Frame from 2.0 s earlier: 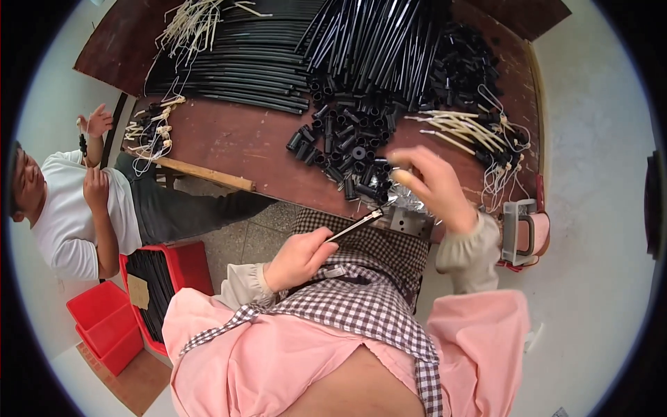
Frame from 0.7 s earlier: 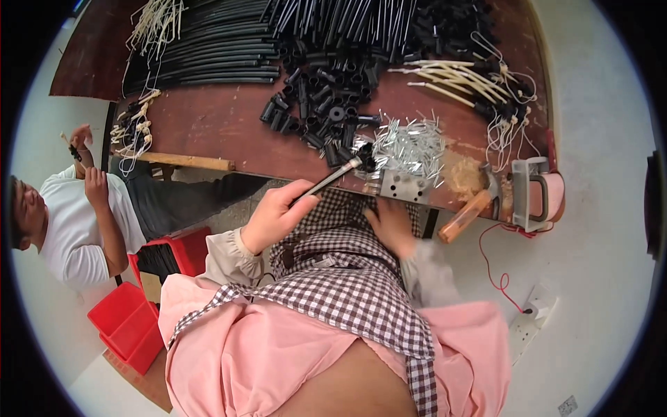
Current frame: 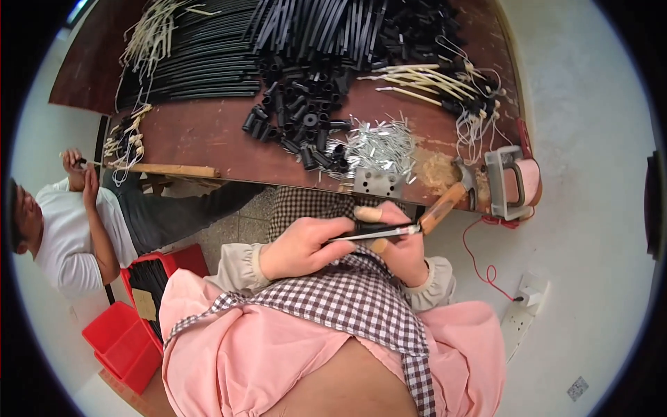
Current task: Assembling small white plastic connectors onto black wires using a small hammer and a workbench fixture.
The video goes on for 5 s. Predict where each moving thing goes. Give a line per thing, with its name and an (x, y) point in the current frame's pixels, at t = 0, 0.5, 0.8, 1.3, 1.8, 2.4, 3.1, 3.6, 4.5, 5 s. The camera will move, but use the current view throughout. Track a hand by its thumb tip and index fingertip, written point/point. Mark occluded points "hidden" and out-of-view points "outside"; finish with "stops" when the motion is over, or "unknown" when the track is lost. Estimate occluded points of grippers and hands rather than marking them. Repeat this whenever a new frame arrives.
small claw hammer with wooden handle: (450, 198) (450, 198) (450, 198) (450, 198) (450, 198) (450, 198) (461, 202) (457, 199) (442, 179) (442, 179)
long black tube: (354, 235) (343, 257) (330, 227) (323, 197) (326, 195) (339, 194) (343, 191) (342, 189) outside hidden
cream elastic with black fitting and cord loop: hidden hidden hidden hidden hidden hidden hidden hidden (448, 89) (362, 101)
black plastic end cap: (373, 225) (420, 252) (376, 222) (372, 191) (375, 185) (379, 189) (385, 187) (384, 185) outside hidden
left hand: (349, 251)/(350, 238) (335, 270)/(325, 261) (329, 233)/(317, 232) (329, 204)/(315, 202) (336, 204)/(320, 200) (340, 204)/(325, 198) (338, 198)/(325, 191) (338, 202)/(326, 192) (312, 56)/(313, 52) (370, 81)/(391, 87)
right hand: (360, 239)/(352, 218) (395, 258)/(397, 241) (405, 195)/(409, 198) (418, 176)/(424, 173) (401, 188)/(391, 175) (398, 192)/(388, 182) (434, 225)/(450, 207) (442, 226)/(446, 215) (460, 96)/(455, 90) (354, 176)/(353, 167)

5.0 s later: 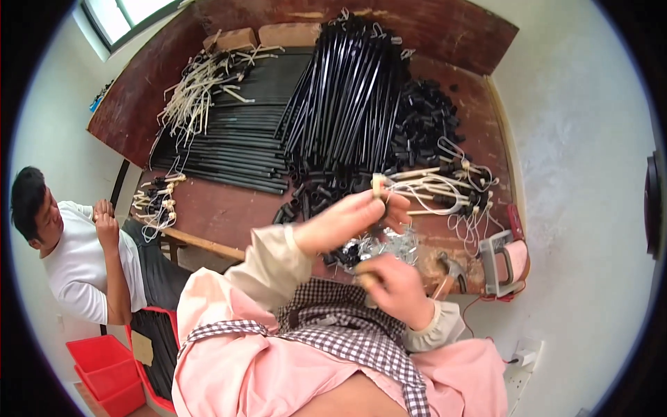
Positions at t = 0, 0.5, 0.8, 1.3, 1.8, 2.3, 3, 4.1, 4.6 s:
long black tube: hidden hidden hidden hidden hidden hidden (268, 179) (371, 325) (380, 281)
cream elastic with black fitting and cord loop: (379, 214) (345, 272) (356, 284) (355, 305) (359, 324) (344, 339) (383, 285) (516, 325) (420, 286)
left hand: (387, 200)/(402, 202) (353, 284)/(363, 280) (357, 293)/(364, 290) (351, 310)/(356, 303) (353, 319)/(356, 310) (344, 356)/(348, 352) (265, 183)/(269, 172) (348, 309)/(377, 290) (366, 300)/(389, 269)
right hand: (369, 273)/(368, 265) (440, 313)/(429, 289) (384, 289)/(385, 276) (375, 302)/(388, 300) (384, 306)/(394, 306) (357, 345)/(351, 327) (451, 302)/(455, 278) (571, 332)/(571, 316) (444, 293)/(441, 284)

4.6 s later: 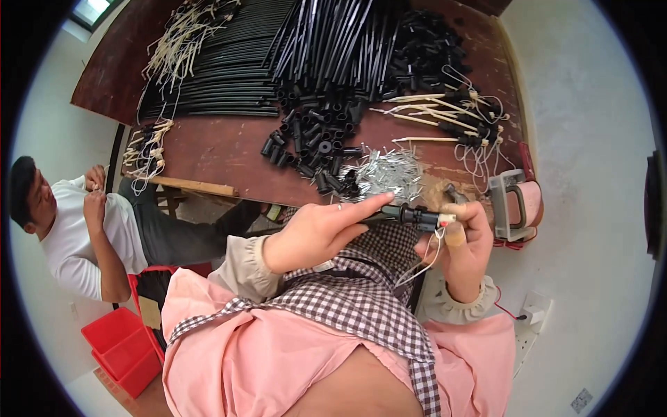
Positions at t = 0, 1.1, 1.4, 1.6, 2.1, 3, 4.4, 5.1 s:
small claw hammer with wooden handle: (454, 196) (454, 196) (454, 196) (454, 196) (454, 196) (454, 196) (454, 224) (445, 216)
long black tube: (375, 213) (325, 234) (310, 231) (315, 232) (345, 264) (348, 216) (347, 213) (350, 108)
black plastic end cap: hidden hidden (354, 186) (375, 193) (399, 255) (390, 207) (389, 207) (415, 4)
left hand: (361, 235)/(385, 197) (323, 253)/(321, 233) (301, 246)/(296, 240) (306, 244)/(300, 237) (340, 280)/(326, 274) (342, 226)/(334, 220) (341, 220)/(332, 213) (291, 209)/(303, 205)
right hand: (451, 227)/(447, 216) (362, 216)/(364, 206) (360, 194)/(356, 186) (369, 199)/(374, 182) (382, 250)/(389, 233) (401, 209)/(402, 205) (455, 241)/(448, 235) (451, 140)/(454, 132)

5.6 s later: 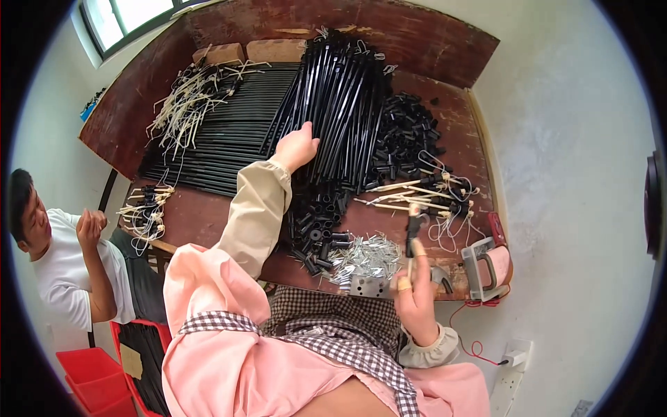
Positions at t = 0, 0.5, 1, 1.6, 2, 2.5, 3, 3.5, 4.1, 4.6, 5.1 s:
long black tube: hidden hidden hidden (262, 191) (315, 241) (328, 248) (342, 258) (399, 322) (336, 324) (318, 297) (329, 313)
cream elastic with black fitting and cord loop: (413, 235) (338, 279) (327, 318) (395, 287) (455, 292) (472, 304) (483, 316) (461, 335) (356, 321) hidden hidden
left hand: (315, 140)/(306, 127) (337, 281)/(342, 271) (327, 328)/(334, 313) (256, 195)/(261, 185) (307, 244)/(321, 226) (318, 251)/(336, 234) (328, 261)/(349, 244) (355, 319)/(392, 311) (344, 339)/(356, 319) (306, 314)/(306, 308) (321, 323)/(315, 315)
right hand: (402, 275)/(404, 255) (379, 270)/(375, 263) (342, 332)/(335, 322) (470, 300)/(462, 280) (521, 324)/(515, 304) (534, 349)/(527, 330) (531, 366)/(528, 350) (504, 342)/(507, 335) (366, 311)/(364, 308) (355, 241)/(356, 236) (368, 290)/(365, 279)

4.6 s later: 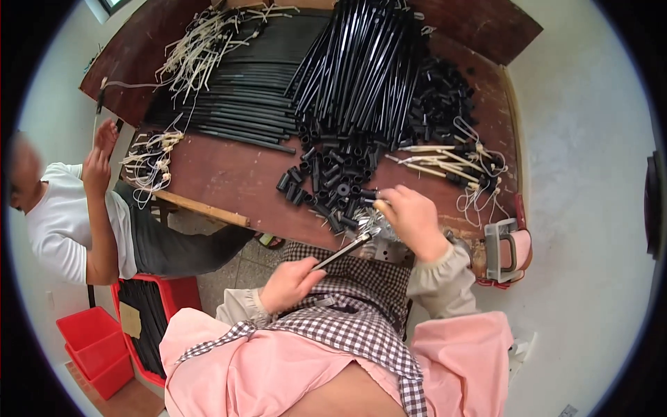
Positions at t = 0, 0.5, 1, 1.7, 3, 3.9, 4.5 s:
small claw hammer with wooden handle: (459, 245) (459, 245) (459, 245) (459, 245) (459, 245) (443, 273) (428, 280)
long black tube: (336, 256) (349, 277) (358, 292) (353, 259) (364, 255) (364, 254) (393, 230)
black plastic end cap: hidden (403, 251) (433, 280) (390, 253) (398, 246) (403, 251) (445, 201)
left hand: (322, 276)/(322, 268) (339, 288)/(334, 277) (350, 300)/(343, 287) (343, 269)/(330, 265) (363, 266)/(349, 263) (361, 264)/(346, 257) (403, 247)/(396, 252)
right hand: (383, 199)/(385, 193) (398, 255)/(395, 242) (425, 288)/(422, 273) (409, 214)/(411, 216) (410, 249)/(413, 241) (432, 290)/(438, 281) (407, 297)/(414, 276)

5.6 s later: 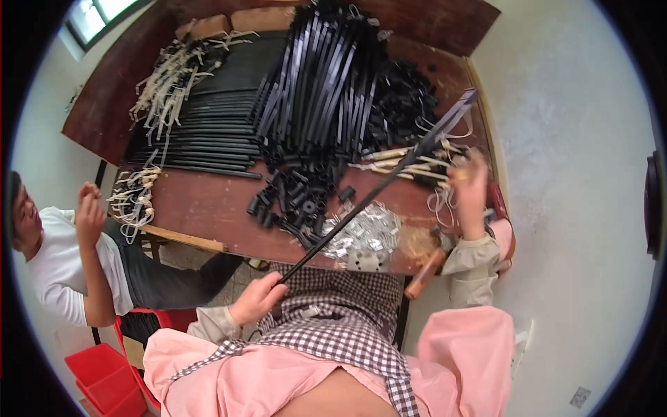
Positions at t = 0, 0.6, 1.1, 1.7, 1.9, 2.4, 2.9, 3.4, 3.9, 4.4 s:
long black tube: (370, 196) (302, 70) hidden hidden hidden hidden hidden hidden hidden hidden
long black tube: (208, 170) (208, 170) (208, 170) (208, 170) (234, 172) (284, 192) (328, 237) (329, 284) (330, 275) (330, 283)
cream elastic with black fitting and cord loop: hidden (423, 184) (345, 235) (338, 294) (348, 275) (438, 234) (463, 278) (504, 305) (459, 277) (357, 273)
left hand: (288, 292)/(289, 283) (304, 118)/(293, 108) (339, 231)/(363, 244) (321, 308)/(336, 290) (236, 181)/(235, 169) (277, 203)/(282, 180) (314, 243)/(327, 219) (313, 300)/(330, 274) (321, 293)/(335, 269) (348, 291)/(355, 270)
right hand: (460, 170)/(458, 161) (416, 191)/(419, 187) (381, 234)/(377, 222) (354, 303)/(352, 280) (408, 277)/(411, 260) (535, 289)/(520, 258) (543, 316)/(533, 298) (568, 324)/(562, 308) (536, 284)/(532, 270) (369, 266)/(367, 255)

